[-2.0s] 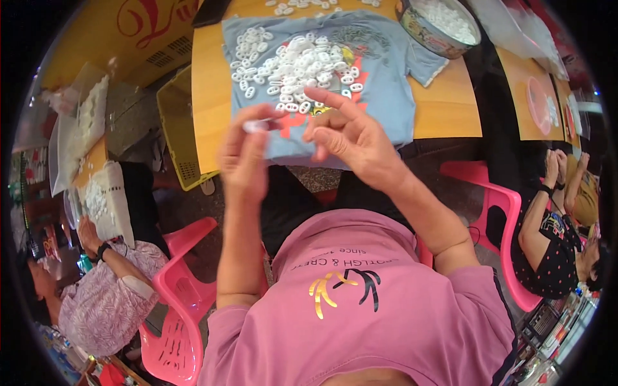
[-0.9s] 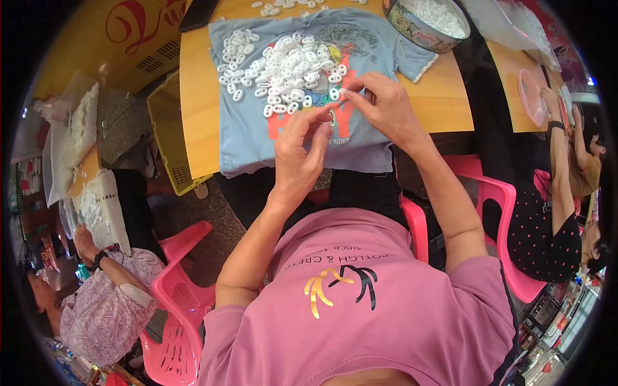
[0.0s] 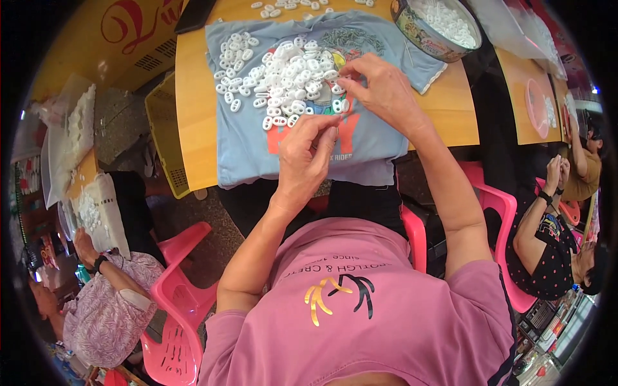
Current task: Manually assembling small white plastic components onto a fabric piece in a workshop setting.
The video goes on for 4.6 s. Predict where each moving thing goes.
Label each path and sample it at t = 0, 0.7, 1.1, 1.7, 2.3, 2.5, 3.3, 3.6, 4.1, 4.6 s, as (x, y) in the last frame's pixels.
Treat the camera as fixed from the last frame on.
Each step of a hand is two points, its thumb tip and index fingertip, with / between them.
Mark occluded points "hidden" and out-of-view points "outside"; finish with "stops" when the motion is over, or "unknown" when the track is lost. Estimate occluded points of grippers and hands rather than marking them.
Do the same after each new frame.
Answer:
white oval two-hole plastic shell: hidden hidden hidden hidden hidden hidden hidden (338, 107) (349, 123) hidden
left hand: (332, 131)/(337, 121) (331, 128)/(336, 117) (330, 127)/(336, 118) (332, 127)/(337, 119) (333, 126)/(340, 118) (334, 125)/(340, 118) (334, 125)/(340, 117) (330, 114)/(336, 103) (343, 128)/(347, 116) (342, 128)/(348, 123)
right hand: (345, 81)/(351, 71) (345, 79)/(347, 72) (338, 87)/(343, 81) (343, 84)/(343, 75) (345, 85)/(350, 79) (347, 83)/(352, 75) (355, 84)/(355, 79) (366, 93)/(360, 89) (359, 124)/(353, 111) (360, 139)/(357, 128)

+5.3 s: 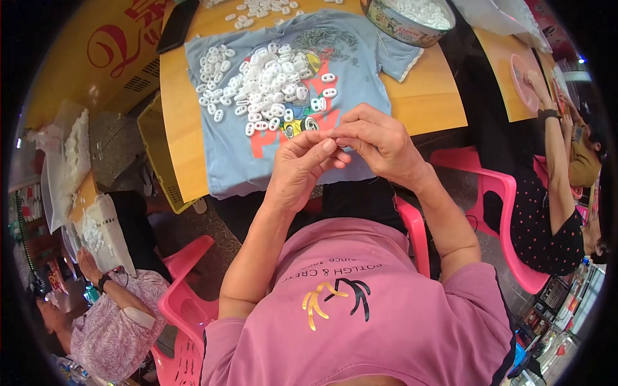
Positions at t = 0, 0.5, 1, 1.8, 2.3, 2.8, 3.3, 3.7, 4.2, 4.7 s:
white oval two-hole plastic shell: hidden (327, 129) (322, 121) (309, 130) (308, 122) (309, 126) (312, 138) (315, 143) (318, 151) (314, 156)
left hand: (326, 138)/(335, 135) (320, 128)/(322, 125) (318, 123)/(321, 119) (306, 135)/(309, 132) (309, 127)/(308, 124) (306, 129)/(310, 128) (312, 142)/(313, 140) (316, 146)/(315, 145) (320, 155)/(317, 152) (314, 160)/(310, 157)
right hand: (346, 140)/(336, 131) (374, 79)/(378, 76) (352, 81)/(349, 77) (323, 122)/(316, 118) (318, 116)/(315, 115) (328, 124)/(324, 118) (327, 134)/(326, 130) (331, 144)/(331, 138) (327, 154)/(329, 152) (326, 156)/(329, 155)

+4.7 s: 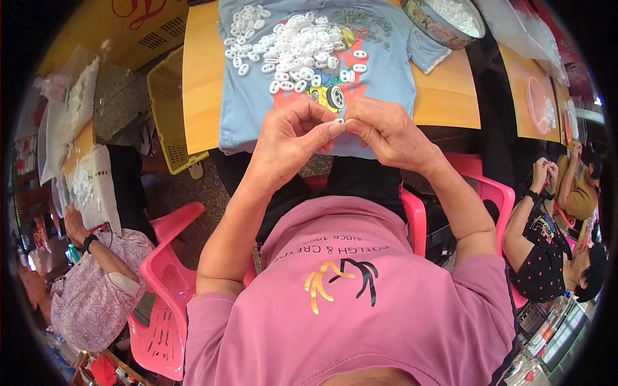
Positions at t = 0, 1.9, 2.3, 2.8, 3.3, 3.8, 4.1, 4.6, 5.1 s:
white oval two-hole plastic shell: (339, 123) (335, 89) (333, 87) (331, 86) (337, 86) stops
left hand: (339, 125)/(334, 123) (331, 91)/(332, 86) (328, 88)/(329, 84) (326, 88)/(326, 83) (333, 86)/(334, 83) (334, 89)/(333, 84) stops
right hand: (351, 124)/(353, 124) (359, 89)/(353, 69) (357, 92)/(353, 78) (367, 83)/(353, 69) (357, 87)/(356, 72) (356, 83)/(351, 77) (359, 84)/(354, 75) (362, 84)/(356, 69) (363, 83)/(358, 69)

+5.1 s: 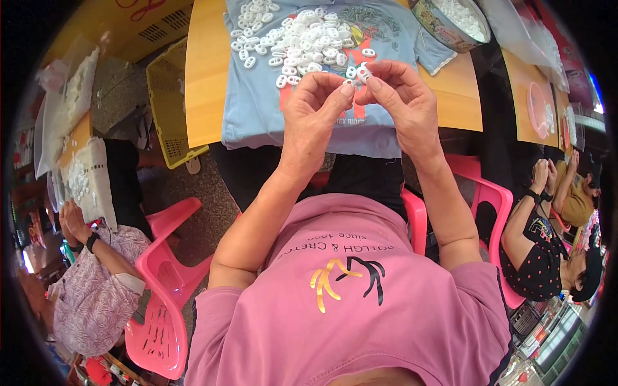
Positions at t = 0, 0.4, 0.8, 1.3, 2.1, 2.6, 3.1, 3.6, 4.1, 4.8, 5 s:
white oval two-hole plastic shell: (349, 84) (348, 84) (344, 86) (342, 88) (334, 108) (302, 107) (161, 89) hidden hidden hidden hidden
white two-hole plastic insert: (364, 74) (357, 78) (352, 79) (347, 85) (335, 106) (303, 106) (161, 89) hidden hidden hidden hidden
left hand: (348, 87)/(344, 84) (349, 86)/(346, 84) (344, 89)/(342, 87) (342, 93)/(342, 91) (333, 112)/(355, 101) (307, 114)/(326, 107) (151, 83)/(136, 74) (292, 88)/(293, 75) (340, 102)/(345, 94) (341, 75)/(336, 71) (346, 77)/(341, 74)
right hand: (373, 82)/(369, 67) (366, 86)/(363, 69) (360, 89)/(358, 74) (358, 94)/(353, 79) (347, 113)/(339, 71) (319, 114)/(316, 66) (363, 66)/(363, 59) (355, 63)/(356, 58) (356, 70)/(358, 63) (360, 61)/(349, 61) (363, 70)/(354, 70)

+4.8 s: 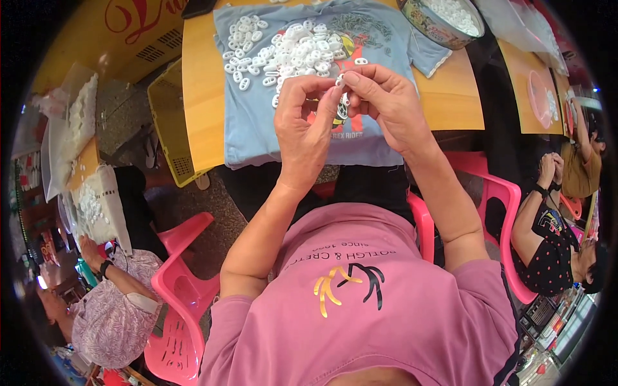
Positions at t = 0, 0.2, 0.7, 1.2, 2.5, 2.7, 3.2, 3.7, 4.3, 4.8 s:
white oval two-hole plastic shell: (340, 80) (346, 85) (361, 98) (348, 98) (338, 93) (336, 95) (342, 100) (343, 101) (338, 99) (334, 103)
left hand: (336, 91)/(331, 87) (341, 94)/(336, 91) (355, 108)/(357, 95) (343, 106)/(344, 101) (336, 96)/(338, 94) (335, 99)/(337, 97) (341, 104)/(341, 100) (344, 105)/(342, 101) (340, 104)/(337, 101) (332, 105)/(334, 105)
right hand: (354, 75)/(343, 76) (357, 85)/(349, 84) (368, 99)/(364, 98) (383, 84)/(384, 79) (374, 77)/(365, 67) (365, 88)/(355, 80) (360, 91)/(352, 92) (358, 90)/(352, 92) (349, 97)/(345, 93) (353, 99)/(345, 93)

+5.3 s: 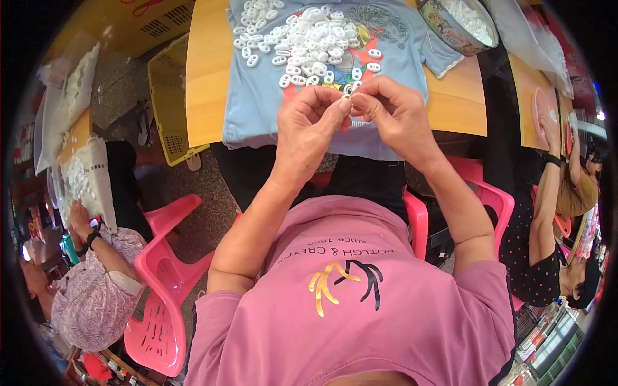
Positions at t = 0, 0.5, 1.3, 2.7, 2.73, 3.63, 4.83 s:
white oval two-hole plastic shell: (347, 97) (348, 116) (349, 103) (336, 98) (339, 96) (348, 84) (342, 81)
white two-hole plastic insert: (356, 86) (356, 86) (356, 86) (363, 83) (366, 81) (364, 76) (346, 78)
left hand: (346, 100)/(345, 101) (347, 122)/(342, 122) (347, 107)/(347, 109) (339, 101)/(336, 100) (340, 100)/(338, 100) (349, 87)/(348, 88) (343, 87)/(344, 86)
right hand: (356, 102)/(358, 99) (357, 118)/(362, 119) (365, 109)/(367, 102) (371, 83)/(366, 80) (374, 80)/(367, 79) (373, 85)/(369, 69) (358, 86)/(350, 72)

